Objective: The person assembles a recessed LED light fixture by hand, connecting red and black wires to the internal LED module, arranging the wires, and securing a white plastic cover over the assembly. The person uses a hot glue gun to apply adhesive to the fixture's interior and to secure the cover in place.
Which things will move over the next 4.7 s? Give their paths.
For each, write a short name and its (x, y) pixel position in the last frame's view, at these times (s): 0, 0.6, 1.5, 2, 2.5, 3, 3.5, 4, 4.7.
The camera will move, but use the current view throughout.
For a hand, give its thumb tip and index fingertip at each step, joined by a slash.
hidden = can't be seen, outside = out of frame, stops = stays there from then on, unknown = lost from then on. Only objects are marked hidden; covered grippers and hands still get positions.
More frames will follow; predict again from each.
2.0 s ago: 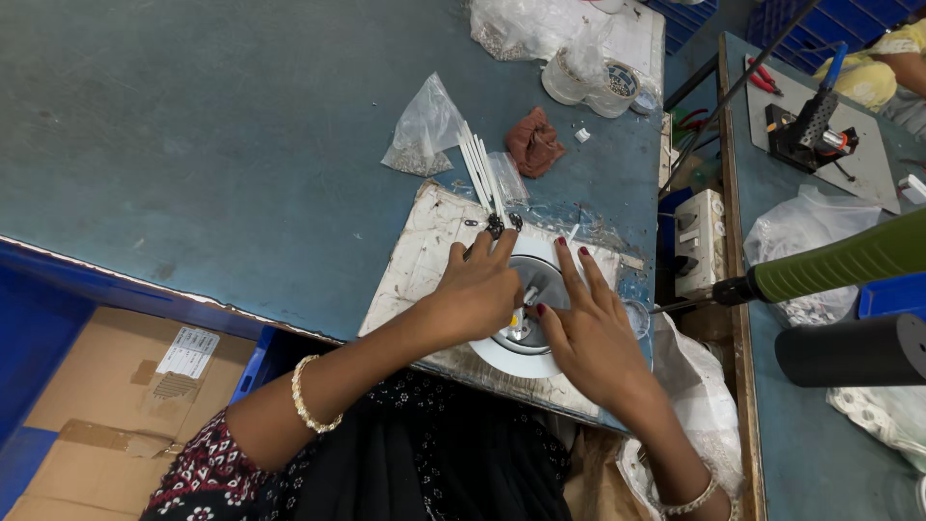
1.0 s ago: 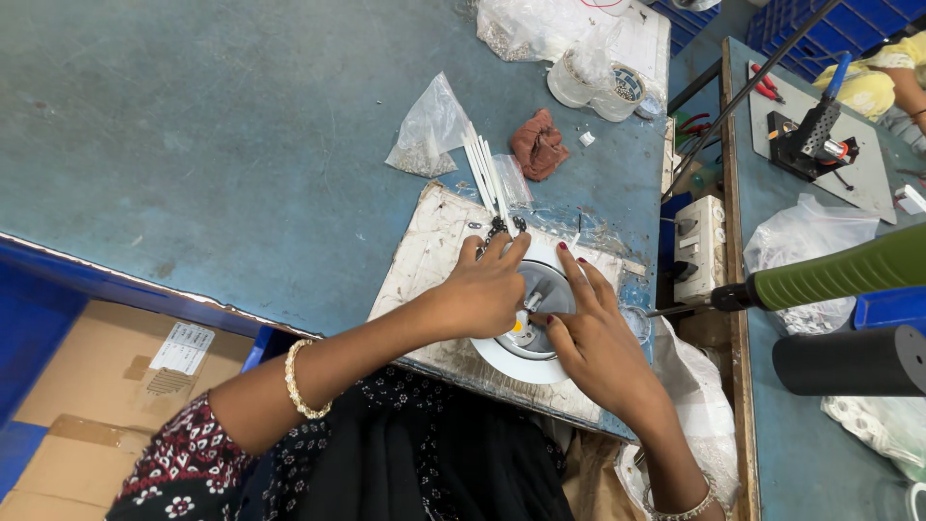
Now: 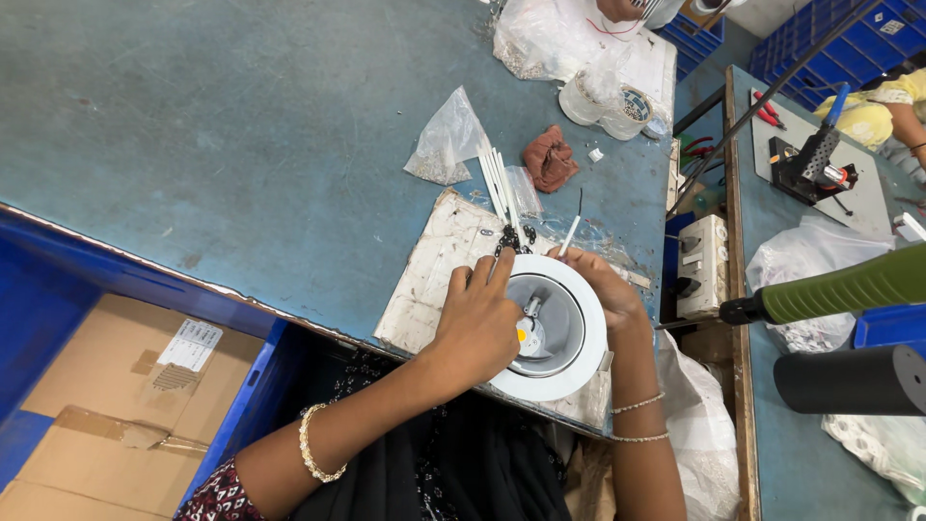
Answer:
round white recessed light housing: (538, 327) (536, 326) (542, 336) (544, 334) (547, 337) (542, 317) (546, 337) (549, 321) (554, 315)
white LED module with yellow chip and wires: (525, 336) (522, 337) (530, 349) (533, 347) (541, 352) (538, 338) (529, 340) (531, 320) (545, 311)
left hand: (507, 331)/(507, 324) (502, 333)/(503, 326) (514, 337)/(518, 326) (517, 338)/(529, 329) (524, 346)/(520, 339) (524, 335)/(530, 318) (519, 334)/(518, 271) (529, 317)/(509, 251) (531, 313)/(495, 241)
right hand: (566, 261)/(550, 263) (554, 291)/(540, 281) (565, 295)/(549, 284) (568, 295)/(557, 279) (573, 296)/(558, 286) (569, 339)/(552, 327) (571, 359)/(553, 336) (562, 333)/(552, 311) (563, 331)/(559, 303)

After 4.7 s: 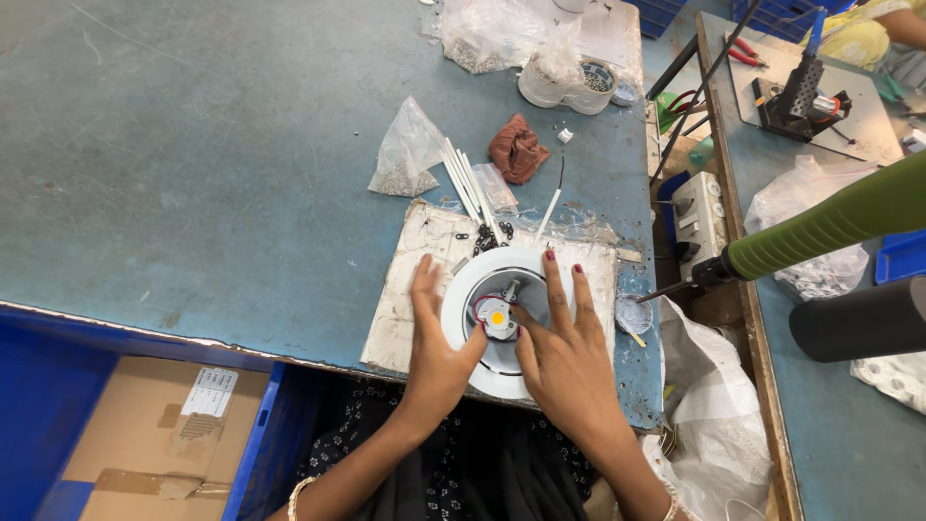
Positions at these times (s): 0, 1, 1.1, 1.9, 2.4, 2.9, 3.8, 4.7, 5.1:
round white recessed light housing: (506, 321) (529, 328) (532, 330) (542, 335) (539, 334) (540, 336) (536, 334) stops
white LED module with yellow chip and wires: (496, 318) (518, 326) (520, 328) (534, 337) (533, 339) hidden hidden hidden hidden
left hand: (481, 323)/(432, 257) (488, 328)/(483, 325) (491, 329)/(487, 326) (508, 328)/(505, 332) (529, 329)/(514, 322) (529, 318)/(525, 315) (512, 317)/(514, 306) (520, 315)/(519, 300) (514, 314)/(517, 299)
right hand: (520, 335)/(514, 307) (539, 341)/(533, 313) (540, 342)/(534, 315) (555, 354)/(555, 319) (550, 355)/(551, 321) (552, 358)/(547, 329) (555, 361)/(546, 331) (550, 354)/(536, 323) (553, 353)/(553, 328)

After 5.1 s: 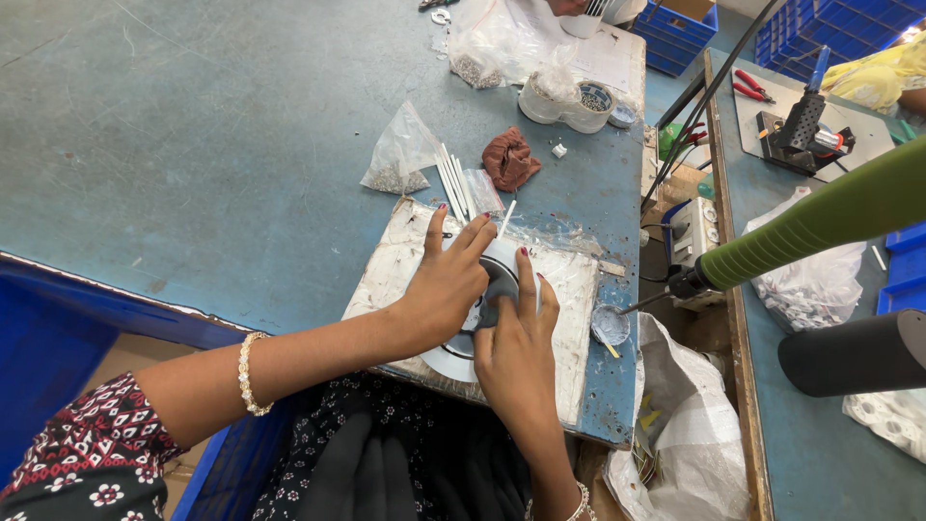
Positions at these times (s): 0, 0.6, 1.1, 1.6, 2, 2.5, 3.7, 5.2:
round white recessed light housing: (477, 311) (476, 309) (471, 307) (481, 304) (482, 306) (481, 306) (460, 301) (455, 295)
left hand: (462, 294)/(468, 280) (461, 298)/(466, 281) (457, 303)/(456, 288) (468, 291)/(471, 270) (471, 287)/(474, 262) (467, 294)/(470, 271) (432, 296)/(430, 286) (418, 254)/(416, 224)
right hand: (492, 329)/(496, 308) (490, 304)/(491, 293) (480, 298)/(482, 295) (475, 303)/(483, 290) (478, 305)/(484, 295) (481, 308)/(485, 296) (447, 304)/(466, 309) (536, 239)/(532, 232)

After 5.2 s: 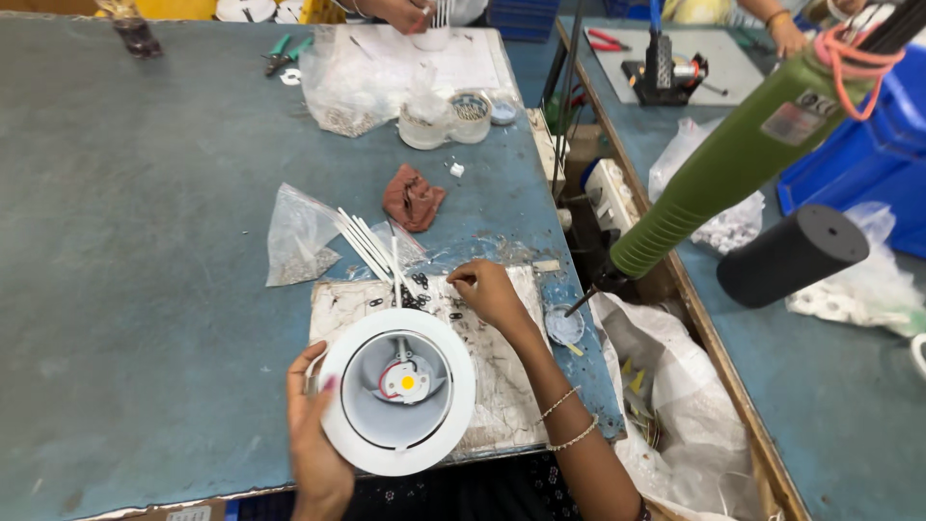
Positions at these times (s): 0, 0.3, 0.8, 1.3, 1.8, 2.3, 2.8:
small black plastic clip: hidden hidden hidden (349, 254) (521, 496) (563, 514) (570, 506)
small metal screw: hidden hidden (475, 280) (466, 290) (561, 442) (565, 497) (576, 506)
left hand: (333, 382)/(321, 346) (350, 300)/(358, 298) (444, 273)/(445, 265) (345, 253)/(346, 243) (514, 514)/(519, 489) outside/(555, 509) outside/(573, 503)
right hand: (459, 285)/(453, 279) (467, 286)/(462, 276) (482, 284)/(476, 277) (467, 291)/(467, 287) (569, 446)/(563, 433) (570, 513)/(572, 502) (583, 506)/(579, 497)

